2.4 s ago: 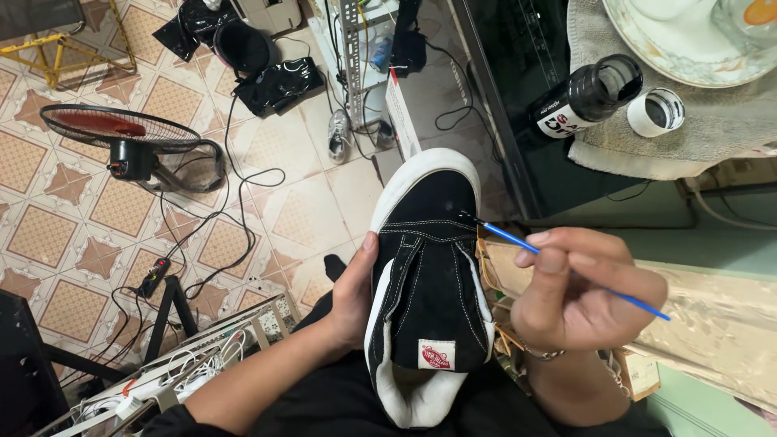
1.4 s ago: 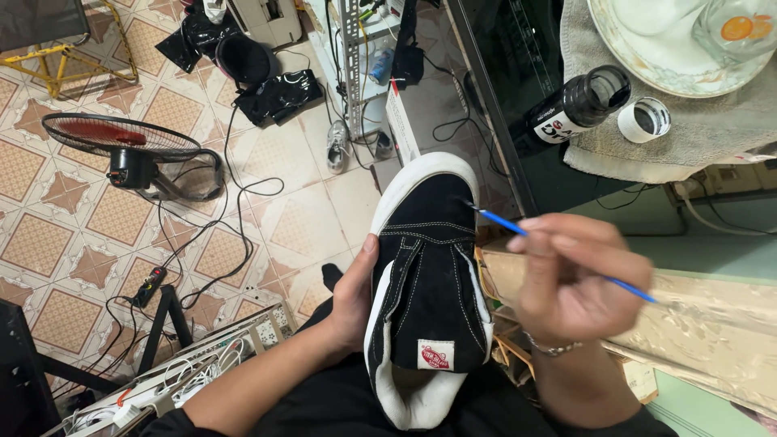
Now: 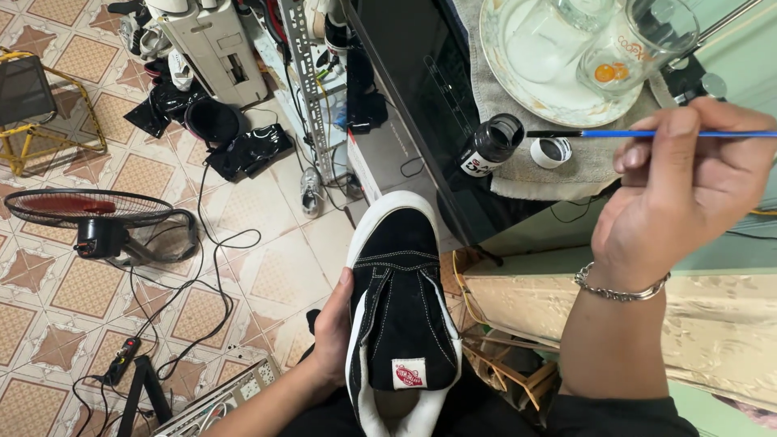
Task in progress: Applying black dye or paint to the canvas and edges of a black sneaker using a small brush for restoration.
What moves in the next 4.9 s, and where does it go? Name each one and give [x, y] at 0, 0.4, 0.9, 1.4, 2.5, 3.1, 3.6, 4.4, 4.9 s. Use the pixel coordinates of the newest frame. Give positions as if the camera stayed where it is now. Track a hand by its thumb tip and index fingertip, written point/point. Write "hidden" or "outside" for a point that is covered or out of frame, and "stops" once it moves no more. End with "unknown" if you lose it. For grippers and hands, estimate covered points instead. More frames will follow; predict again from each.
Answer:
black sneaker with white sole: [401, 316] [406, 316] [411, 313] [409, 310] [414, 301] stops
thin blue paintbrush: [656, 134] [584, 242] [510, 252] [509, 264] [505, 299] [503, 301] [500, 303] [500, 301] [490, 318]
left hand: [346, 269]/[399, 266] [349, 264]/[407, 263] [354, 264]/[404, 257] [352, 262]/[410, 255] [359, 263]/[411, 245] [358, 265]/[407, 247] stops
right hand: [683, 122]/[696, 128] [605, 224]/[611, 228] [495, 236]/[519, 238] [495, 245]/[521, 246] [485, 287]/[522, 280] [481, 286]/[519, 280] [481, 281]/[516, 281] [481, 280]/[517, 282] [462, 303]/[501, 299]

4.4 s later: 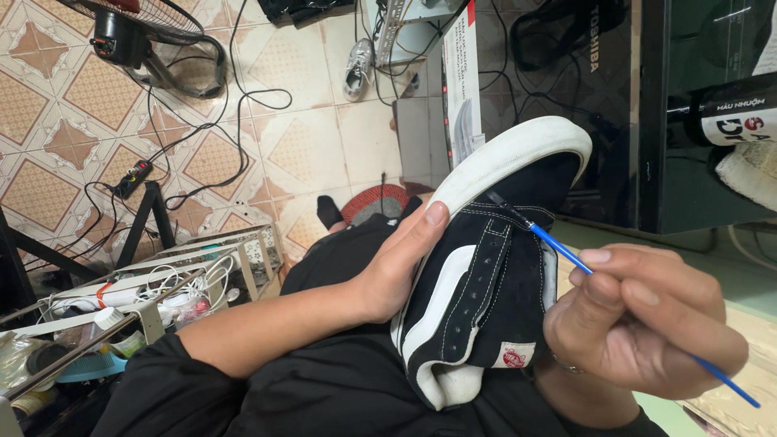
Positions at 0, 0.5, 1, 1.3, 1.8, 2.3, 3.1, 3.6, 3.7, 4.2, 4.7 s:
black sneaker with white sole: [492, 261] [490, 258] [490, 257] [491, 258] [407, 175] [310, 89] outside outside outside outside outside
thin blue paintbrush: [624, 299] [607, 315] [604, 312] [609, 311] [628, 316] [451, 114] outside outside outside outside outside
left hand: [439, 202]/[486, 190] [437, 199]/[487, 195] [432, 193]/[497, 199] [437, 193]/[503, 198] [346, 119]/[422, 129] [237, 44]/[317, 38] outside outside outside outside outside
right hand: [610, 267]/[655, 281] [573, 286]/[629, 296] [580, 287]/[632, 297] [583, 284]/[638, 296] [644, 338]/[671, 329] [449, 130]/[430, 108] outside outside outside outside outside

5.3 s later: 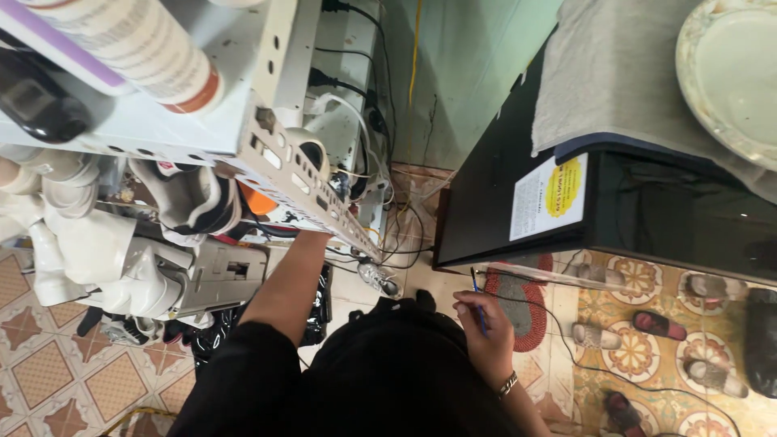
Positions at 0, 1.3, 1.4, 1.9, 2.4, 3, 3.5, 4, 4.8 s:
black sneaker with white sole: hidden [340, 324] [351, 346] [458, 356] [483, 399] [510, 422] outside [519, 414] [504, 388]
thin blue paintbrush: [478, 300] [490, 308] [494, 316] [505, 345] [517, 379] hidden hidden hidden [590, 419]
left hand: [316, 188]/[341, 187] [349, 378]/[327, 365] [372, 405]/[347, 381] outside/[427, 407] outside outside [497, 419]/[458, 389] [470, 364]/[455, 341] [457, 411]/[492, 369]
right hand: [461, 307]/[460, 298] [490, 313]/[475, 314] [487, 316]/[466, 314] [498, 405]/[475, 362] [537, 430]/[506, 362] [566, 424]/[528, 370] [579, 434]/[536, 377] [573, 419]/[540, 378] [573, 397]/[535, 375]

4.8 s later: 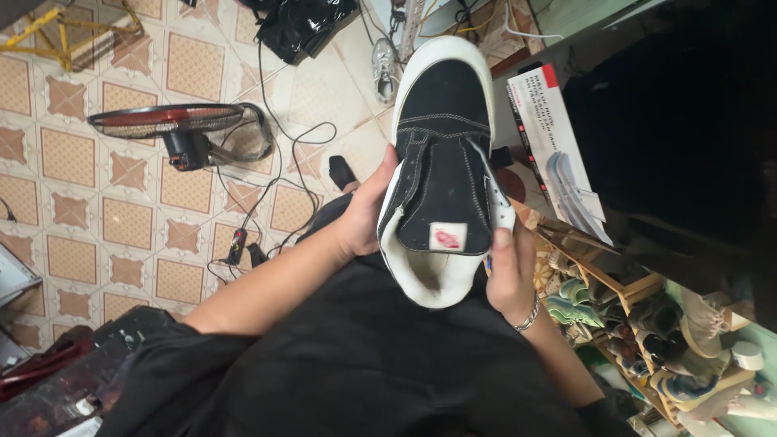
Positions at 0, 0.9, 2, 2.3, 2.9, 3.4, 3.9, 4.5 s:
black sneaker with white sole: [444, 176] [443, 169] [427, 171] [425, 172] [438, 173] [445, 178] [445, 177] [430, 189]
thin blue paintbrush: [488, 261] [527, 186] [570, 216] [586, 231] [612, 317] [604, 304] [605, 306] [712, 296]
left hand: [386, 146]/[450, 156] [384, 143]/[451, 152] [369, 146]/[430, 151] [368, 147]/[427, 151] [369, 153]/[437, 164] [376, 159]/[440, 166] [376, 157]/[438, 168] [396, 191]/[422, 168]
right hand: [497, 229]/[479, 199] [499, 231]/[507, 183] [609, 279]/[614, 223] [694, 315]/[648, 250] [619, 309]/[661, 315] [585, 295]/[628, 299] [595, 300]/[633, 301] [724, 305]/[754, 302]

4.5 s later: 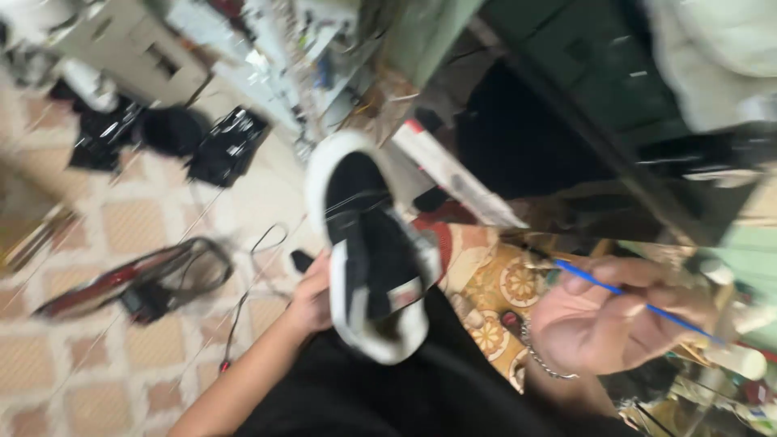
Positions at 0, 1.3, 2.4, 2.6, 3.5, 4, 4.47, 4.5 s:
black sneaker with white sole: [370, 249] [361, 192] [350, 209] [350, 209] [332, 211] [334, 221] [315, 225] [315, 225]
thin blue paintbrush: [622, 295] [436, 281] [443, 233] [444, 231] [441, 238] [452, 252] [458, 260] [458, 261]
left hand: [337, 261]/[360, 230] [365, 232]/[283, 190] [322, 231]/[304, 196] [322, 231]/[304, 195] [310, 235]/[309, 193] [291, 220]/[335, 206] stops
right hand: [631, 302]/[655, 291] [396, 286]/[411, 265] [387, 278]/[405, 247] [387, 275]/[406, 246] [365, 303]/[387, 262] [389, 313]/[429, 254] [447, 261]/[441, 241] [450, 262]/[444, 241]

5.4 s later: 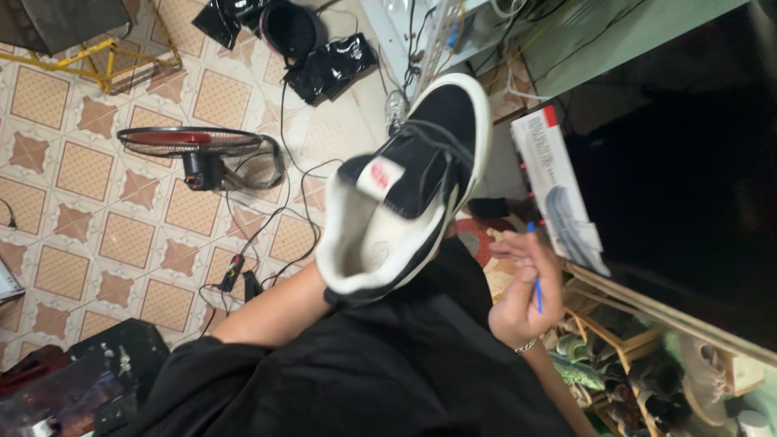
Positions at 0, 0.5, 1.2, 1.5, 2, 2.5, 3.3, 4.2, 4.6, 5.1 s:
black sneaker with white sole: [403, 194] [393, 219] [328, 73] outside outside outside outside outside outside hidden
thin blue paintbrush: [534, 257] [525, 255] [476, 202] [459, 184] [435, 157] [459, 165] [541, 189] [642, 45] [652, 27] [652, 27]
left hand: [394, 165]/[446, 177] [343, 222]/[392, 216] [310, 126]/[366, 126] [361, 102]/[349, 49] [366, 7]/outside outside outside [364, 93]/[379, 76] [430, 140]/[441, 136] [690, 268]/outside
right hand: [532, 270]/[540, 237] [518, 249]/[507, 221] [386, 190]/[390, 193] [398, 115]/[396, 112] [403, 125]/[424, 106] [410, 182]/[438, 169] [515, 146]/[579, 118] [561, 40]/outside outside [759, 257]/outside

